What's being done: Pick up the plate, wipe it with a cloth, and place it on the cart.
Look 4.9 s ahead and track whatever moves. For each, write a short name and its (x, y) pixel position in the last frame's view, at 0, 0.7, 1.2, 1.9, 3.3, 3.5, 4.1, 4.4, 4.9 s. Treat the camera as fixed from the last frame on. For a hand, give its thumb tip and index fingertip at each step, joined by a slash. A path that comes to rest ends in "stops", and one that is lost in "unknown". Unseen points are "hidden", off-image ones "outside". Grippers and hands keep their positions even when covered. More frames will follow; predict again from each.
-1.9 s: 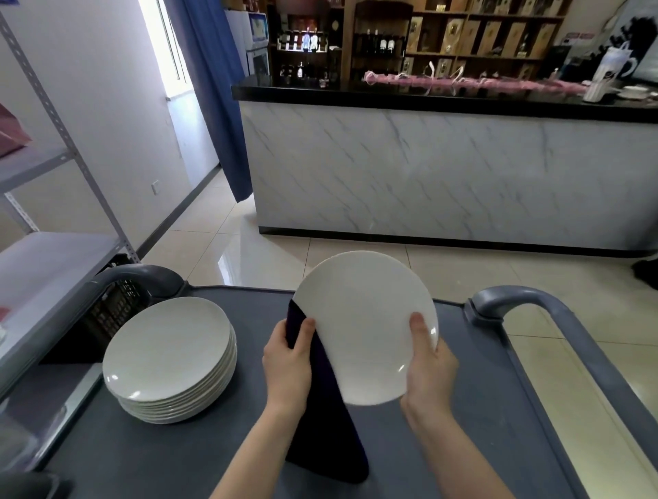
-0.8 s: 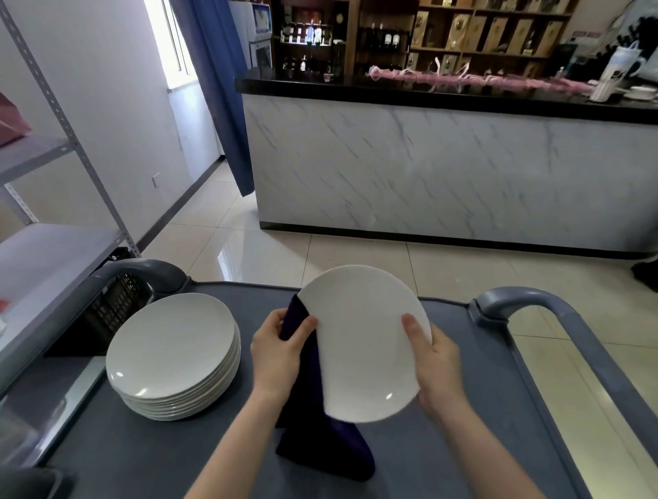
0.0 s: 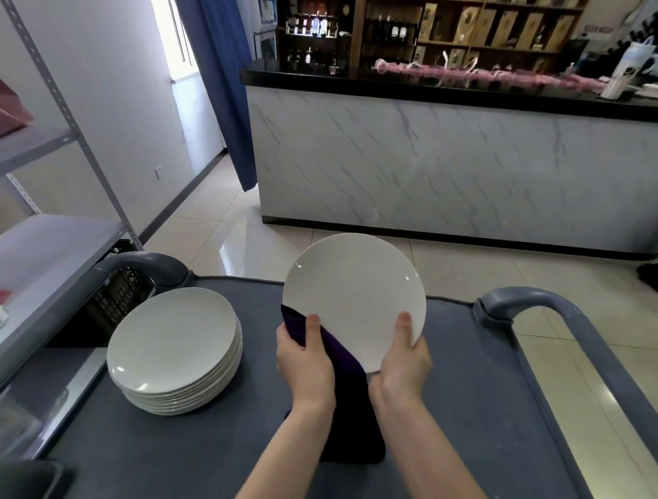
white plate: (354, 303) (370, 397) (360, 329) (345, 330) (390, 333) (399, 339) (400, 343) (413, 328) (402, 331)
purple cloth: (341, 396) (303, 372) (316, 398) (310, 398) (340, 346) (334, 363) (342, 347) (341, 373) (348, 350)
left hand: (310, 313)/(310, 318) (355, 329)/(339, 329) (310, 314)/(312, 327) (286, 315)/(299, 327) (405, 353)/(406, 306) (392, 330)/(388, 285) (404, 326)/(407, 285) (375, 346)/(371, 305) (420, 345)/(431, 306)
right hand: (407, 310)/(397, 312) (355, 322)/(365, 338) (410, 306)/(397, 316) (371, 399)/(346, 359) (416, 336)/(401, 322) (427, 339)/(416, 327) (430, 345)/(416, 329) (447, 336)/(435, 323) (427, 341)/(414, 326)

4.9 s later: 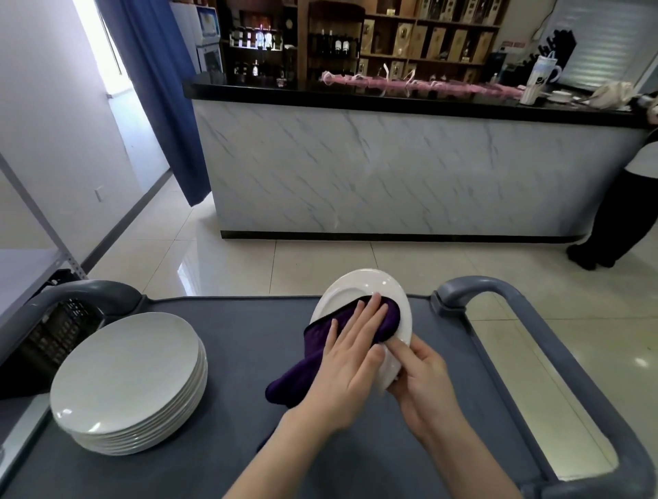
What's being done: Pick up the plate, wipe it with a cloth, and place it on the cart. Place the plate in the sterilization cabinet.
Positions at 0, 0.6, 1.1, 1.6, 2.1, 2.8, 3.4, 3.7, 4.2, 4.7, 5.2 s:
white plate: (362, 329) (404, 352) (366, 329) (272, 353) (176, 372) (122, 364) (128, 364) (128, 365) (120, 368) (105, 372) (20, 406)
purple cloth: (314, 355) (315, 388) (318, 406) stops
stack of white plates: (126, 378) (126, 378) (126, 378) (126, 378) (126, 378) (126, 378) (83, 363) (80, 361) (72, 357) (53, 360) outside
left hand: (379, 340)/(387, 302) (362, 342)/(361, 310) (295, 342)/(299, 328) (221, 371)/(206, 346) (101, 423)/(72, 395) (54, 400)/(33, 378) (72, 384)/(55, 351) (88, 370)/(49, 341) (82, 376)/(46, 344) (64, 388)/(27, 352) outside
right hand: (385, 336)/(372, 323) (432, 356)/(423, 344) (386, 342)/(378, 337) (291, 405)/(264, 388) (236, 346)/(232, 329) (177, 343)/(182, 327) (182, 351)/(189, 328) (164, 352)/(186, 337) (149, 358)/(173, 332) (141, 366)/(157, 331) (69, 380)/(86, 317)

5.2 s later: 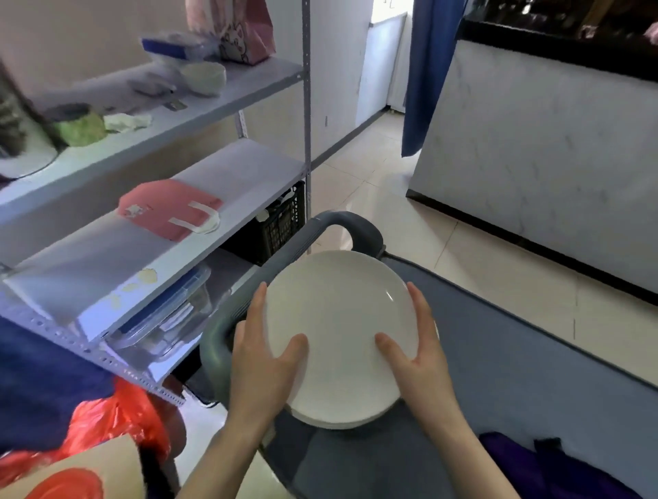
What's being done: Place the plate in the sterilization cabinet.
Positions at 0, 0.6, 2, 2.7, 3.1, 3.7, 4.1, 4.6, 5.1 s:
white plate: (341, 335) outside hidden hidden hidden hidden hidden hidden hidden
stack of white plates: (341, 341) outside hidden hidden hidden hidden hidden hidden hidden
right hand: (376, 333)/(407, 281) outside unknown

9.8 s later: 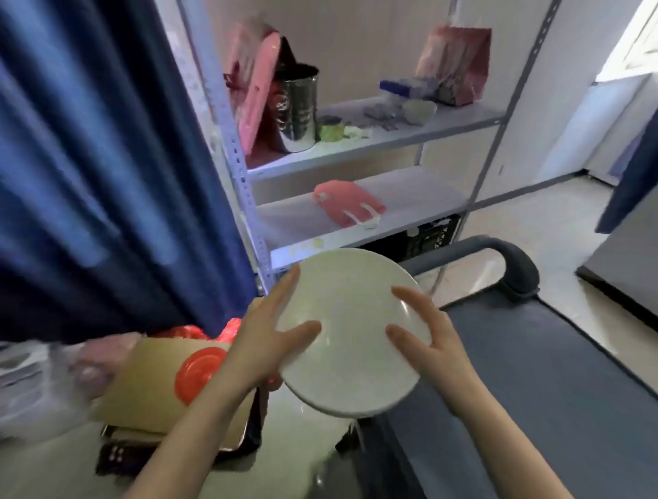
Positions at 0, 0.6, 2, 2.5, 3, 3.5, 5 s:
stack of white plates: (350, 332) outside hidden hidden hidden hidden hidden
left hand: (320, 327)/(300, 263) outside unknown
right hand: (387, 326)/(392, 288) outside unknown

